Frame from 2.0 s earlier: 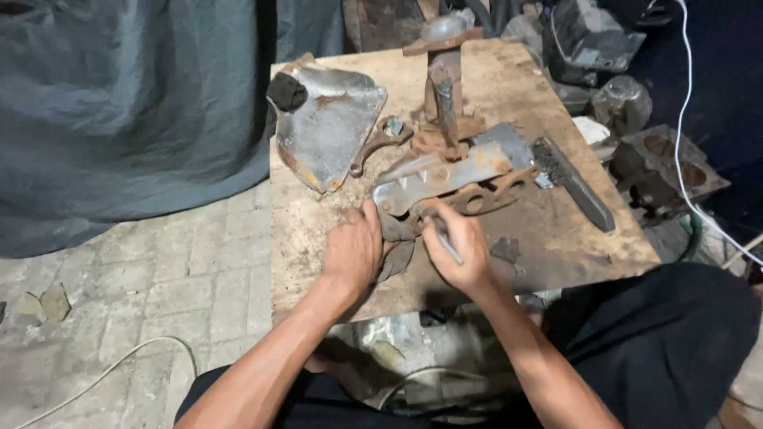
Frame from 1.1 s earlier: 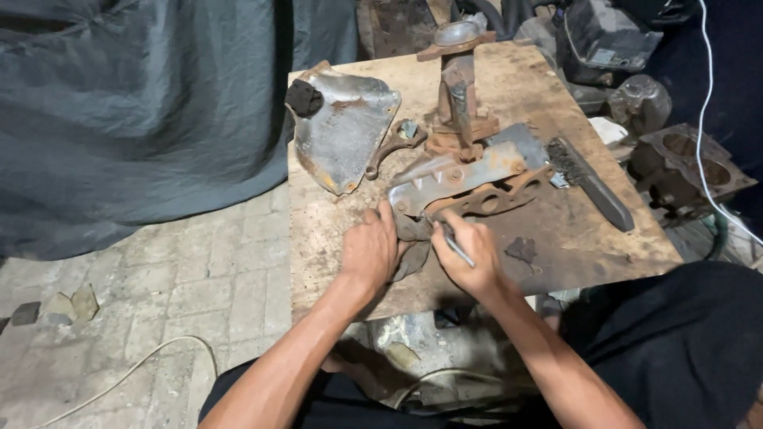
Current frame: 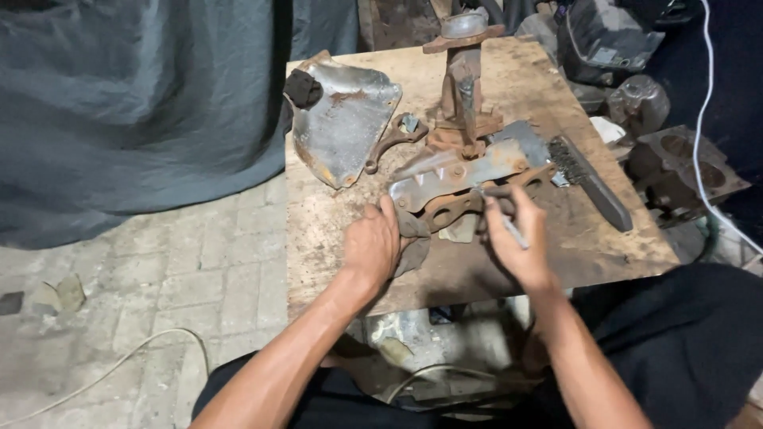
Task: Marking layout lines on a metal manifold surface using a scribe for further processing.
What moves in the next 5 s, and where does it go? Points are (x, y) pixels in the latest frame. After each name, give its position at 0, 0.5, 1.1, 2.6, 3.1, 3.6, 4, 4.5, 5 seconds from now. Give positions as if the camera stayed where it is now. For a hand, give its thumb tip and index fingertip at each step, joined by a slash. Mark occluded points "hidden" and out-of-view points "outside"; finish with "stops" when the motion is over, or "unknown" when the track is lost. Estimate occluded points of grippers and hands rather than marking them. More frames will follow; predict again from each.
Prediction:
thin silver scribe tool: (508, 224) (493, 222) (460, 235) (498, 218) (468, 230) (482, 226) (497, 221) (472, 228) (481, 227)
right hand: (486, 202)/(479, 195) (470, 211)/(463, 207) (431, 233)/(441, 231) (473, 213)/(474, 190) (455, 221)/(460, 224) (460, 217)/(460, 219) (478, 211)/(477, 213) (464, 217)/(453, 219) (466, 215)/(460, 209)

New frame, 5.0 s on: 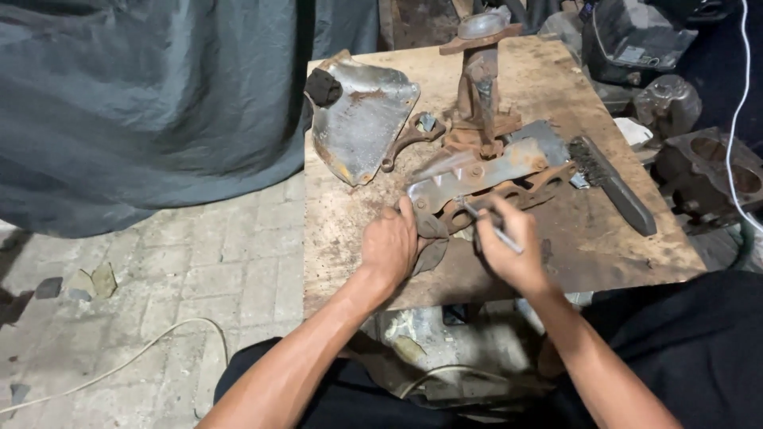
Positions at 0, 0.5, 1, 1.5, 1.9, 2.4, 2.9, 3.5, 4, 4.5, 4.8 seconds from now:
thin silver scribe tool: (494, 229) (508, 225) (507, 223) (490, 238) (599, 199) (557, 199) (544, 218) stops
gray-brown rag: (432, 241) (429, 242) (431, 243) (430, 242) (425, 242) (413, 231) (455, 210) (459, 216) (462, 216) (481, 201) (487, 213)
left hand: (431, 248)/(401, 219) (429, 251)/(400, 220) (426, 249)/(400, 219) (434, 248)/(404, 216) (422, 238)/(401, 217) (403, 227)/(387, 216) (458, 198)/(442, 177) (450, 226)/(444, 222) (460, 235)/(464, 221) (484, 238)/(497, 208) (469, 257)/(474, 213)
right hand: (479, 216)/(474, 210) (498, 213)/(489, 213) (498, 214)/(489, 210) (474, 225)/(470, 219) (584, 181)/(571, 181) (537, 204)/(531, 183) (526, 221)/(525, 204) (537, 220)/(531, 204) (531, 220)/(527, 202) stops

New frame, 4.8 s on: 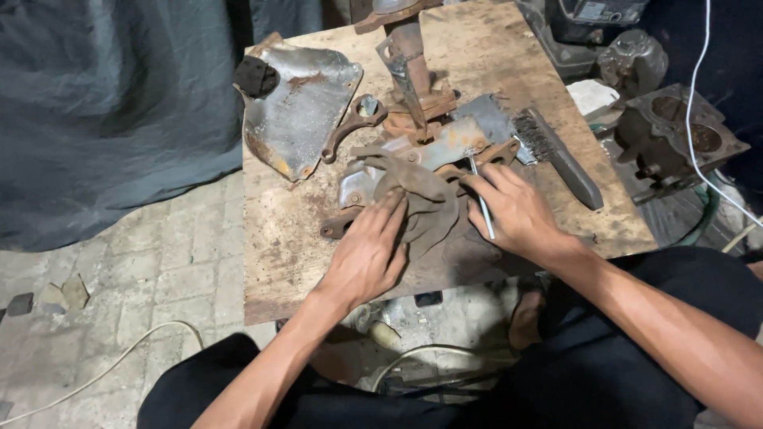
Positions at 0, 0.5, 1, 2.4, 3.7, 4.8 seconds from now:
gray-brown rag: (420, 200) (436, 191) (446, 185) (413, 185) (420, 185) (432, 185)
left hand: (404, 248)/(407, 201) (436, 239)/(441, 191) (441, 231)/(445, 188) (401, 212)/(403, 195) (399, 215)/(406, 200) (408, 219)/(405, 212)

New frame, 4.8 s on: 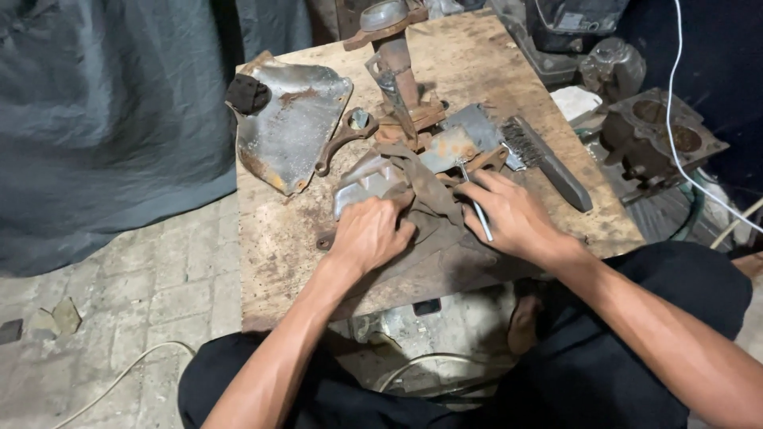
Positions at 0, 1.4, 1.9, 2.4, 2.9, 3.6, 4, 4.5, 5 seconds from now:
thin silver scribe tool: (477, 205) (477, 207) (486, 203) (483, 183) (497, 189) (501, 183) (525, 182) (475, 188) (459, 187)
gray-brown rag: (426, 194) (364, 168) (365, 145) stops
left hand: (403, 229)/(400, 222) (352, 169)/(342, 186) (394, 188)/(350, 174) (398, 212)/(347, 174) stops
right hand: (466, 209)/(460, 196) (462, 208)/(459, 200) (467, 193)/(467, 186) (460, 172)/(445, 186) (484, 176)/(469, 186) (492, 172)/(481, 171) (510, 159)/(499, 167) (449, 187)/(449, 187) (440, 193)/(441, 192)

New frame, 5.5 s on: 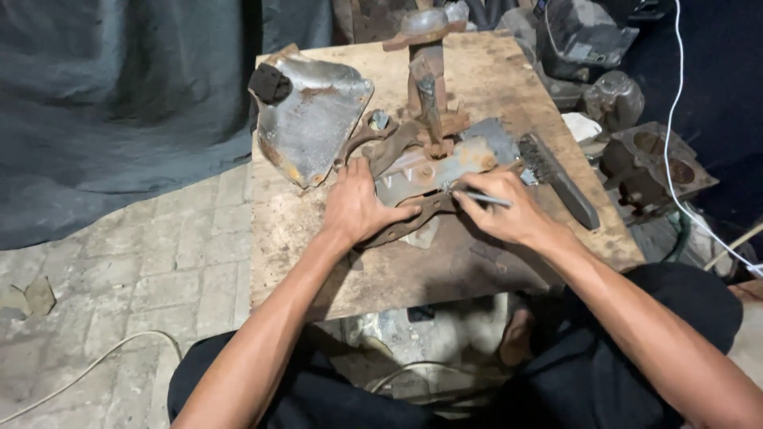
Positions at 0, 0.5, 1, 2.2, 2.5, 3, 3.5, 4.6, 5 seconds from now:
thin silver scribe tool: (479, 197) (506, 177) (485, 192) (486, 210) (506, 197) (478, 215) (497, 205) (499, 207) (502, 212)
right hand: (460, 197)/(457, 198) (480, 186)/(476, 185) (455, 197)/(451, 194) (462, 196)/(461, 196) (485, 187)/(486, 188) (456, 201)/(461, 202) (473, 191)/(485, 202) (477, 193)/(475, 193) (477, 199)/(478, 200)

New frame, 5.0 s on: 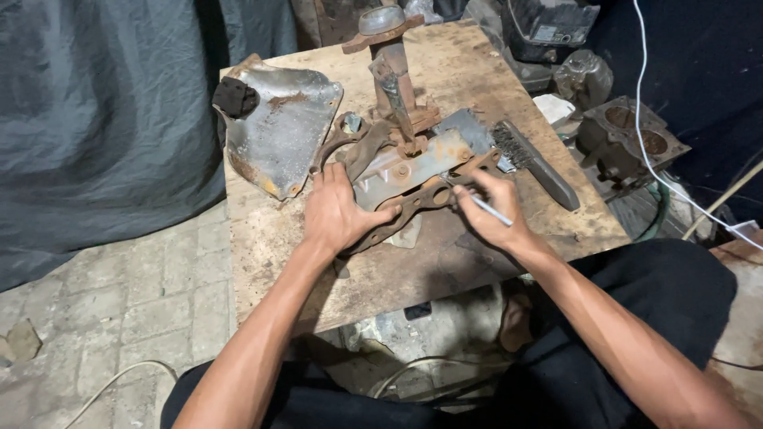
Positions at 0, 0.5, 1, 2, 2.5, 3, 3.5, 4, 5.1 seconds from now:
thin silver scribe tool: (480, 203) (468, 188) (456, 200) (489, 184) (485, 194) (476, 202) (482, 201) (479, 193) (477, 192)
right hand: (455, 192)/(456, 193) (443, 178)/(433, 191) (440, 187)/(437, 194) (470, 168)/(461, 167) (470, 181)/(464, 174) (458, 186)/(447, 179) (461, 185)/(452, 183) (459, 177)/(452, 170) (449, 182)/(448, 177)

